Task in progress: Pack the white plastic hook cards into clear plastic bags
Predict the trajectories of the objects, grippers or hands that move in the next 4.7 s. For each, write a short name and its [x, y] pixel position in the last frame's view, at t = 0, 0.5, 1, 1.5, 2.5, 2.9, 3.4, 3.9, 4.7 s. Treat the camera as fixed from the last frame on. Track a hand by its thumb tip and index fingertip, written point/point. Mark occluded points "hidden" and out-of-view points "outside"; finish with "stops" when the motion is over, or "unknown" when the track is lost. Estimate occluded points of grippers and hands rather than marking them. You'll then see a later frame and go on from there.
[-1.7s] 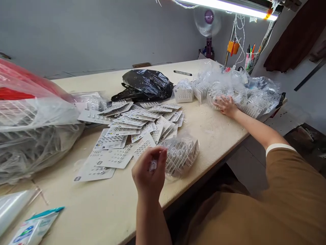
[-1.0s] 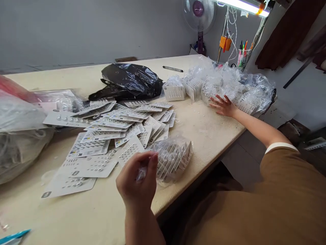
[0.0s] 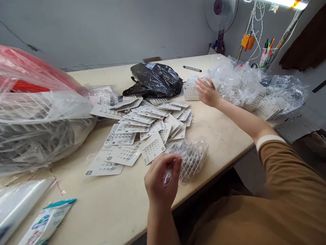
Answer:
clear bag filled with hook cards: [191, 160] [191, 160] [190, 159] [191, 158] [149, 119] [150, 130] [202, 144] [198, 142] [141, 98]
clear bag filled with hook cards: [192, 90] [192, 90] [222, 81] [257, 114] stops
left hand: [179, 158]/[180, 160] [179, 160]/[180, 161] [180, 159]/[180, 160] [182, 154]/[182, 156] [111, 86]/[104, 91] [99, 98]/[97, 101] [193, 142]/[189, 110] [185, 138]/[184, 133] [46, 189]/[37, 193]
right hand: [200, 93]/[194, 88] [190, 77]/[190, 81] [239, 65]/[236, 63] [256, 107]/[258, 99] [243, 127]/[244, 119] [241, 129]/[240, 122] [214, 128]/[216, 128] [217, 141]/[220, 97] [102, 62]/[117, 64]

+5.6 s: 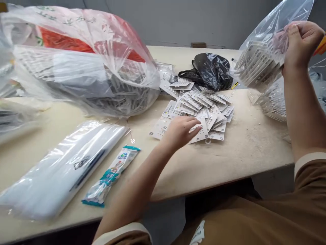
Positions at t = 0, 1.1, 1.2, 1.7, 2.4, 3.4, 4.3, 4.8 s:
clear bag filled with hook cards: [261, 63] [239, 69] stops
left hand: [202, 128]/[201, 127] [217, 149]/[220, 148] [217, 149]/[221, 148] [220, 152]/[222, 151] [222, 135]/[223, 135] [210, 123]/[206, 120] [206, 124]/[202, 130] [206, 124]/[202, 130]

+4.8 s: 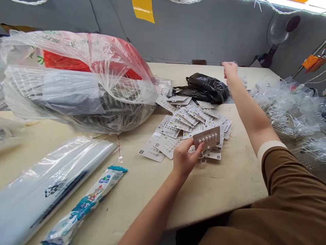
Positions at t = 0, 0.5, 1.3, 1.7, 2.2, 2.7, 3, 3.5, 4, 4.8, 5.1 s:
white plastic hook card: [207, 138] [212, 144] [242, 133] [240, 144] [239, 152] [253, 149] [255, 149] [251, 149] [250, 149] [250, 150] [252, 154]
white plastic hook card: hidden hidden [215, 134] [194, 149] [194, 149] [194, 149] [194, 149] [194, 149] [194, 149] [197, 153] [215, 165]
left hand: [201, 142]/[197, 149] [207, 144]/[205, 148] [208, 141]/[206, 139] [227, 153]/[226, 150] [248, 177]/[249, 167] [131, 182]/[122, 178] [119, 198]/[97, 180] [112, 202]/[85, 177] [159, 178]/[153, 174] [195, 167]/[186, 167] [209, 177]/[199, 176]

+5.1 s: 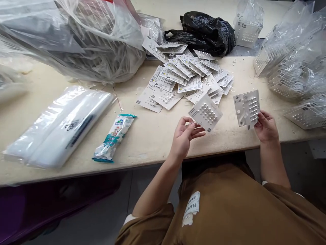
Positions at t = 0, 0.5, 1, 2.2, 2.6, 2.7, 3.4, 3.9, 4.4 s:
white plastic hook card: [247, 108] [232, 115] [228, 117] [226, 124] [226, 124] [226, 124] [239, 124] [254, 131] [254, 131]
white plastic hook card: [206, 113] [226, 117] [226, 117] [224, 125] [224, 126] [224, 126] [236, 124] [250, 122] [250, 122]
clear plastic bag with recycling mark: hidden hidden hidden hidden hidden hidden [198, 127] [206, 131] [207, 139]
left hand: [198, 122]/[191, 124] [221, 124]/[214, 125] [223, 127]/[214, 125] [47, 123]/[31, 124] unknown
right hand: [257, 114]/[255, 112] [241, 117]/[240, 115] [239, 120]/[240, 115] [237, 123]/[237, 118] [237, 122]/[237, 118] [237, 122]/[237, 118] [246, 119]/[246, 115] [271, 124]/[267, 118] [229, 149]/[228, 152]

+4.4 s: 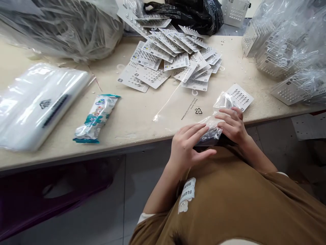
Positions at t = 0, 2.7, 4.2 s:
white plastic hook card: [239, 97] [239, 97] [256, 95]
white plastic hook card: [238, 99] hidden [253, 99]
clear plastic bag with recycling mark: [196, 114] [189, 107] [186, 107]
left hand: [218, 149]/[211, 128] [193, 126]/[198, 122] [184, 122]/[189, 116]
right hand: [219, 124]/[218, 128] [235, 97]/[219, 100] [258, 101]/[251, 95]

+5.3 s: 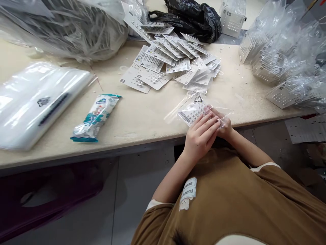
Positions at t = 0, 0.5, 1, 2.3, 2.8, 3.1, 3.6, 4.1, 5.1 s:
white plastic hook card: [194, 113] [199, 95] hidden hidden hidden [232, 80] [230, 87] [236, 97] [237, 97]
white plastic hook card: [193, 114] hidden hidden hidden hidden [229, 81] [226, 84] [233, 91] [232, 91]
clear plastic bag with recycling mark: [198, 109] [200, 92] [232, 80] [244, 95] [242, 63] [239, 74] [234, 74] [243, 79] [243, 70]
left hand: [216, 130]/[222, 123] [205, 116]/[227, 110] [229, 106]/[245, 65] [256, 55]/[258, 68] [214, 80]/[213, 75] [231, 92]/[222, 82] [226, 95]/[222, 85] [207, 88]/[224, 82] [206, 86]/[217, 78]
right hand: [206, 126]/[200, 122] [212, 109]/[204, 100] unknown

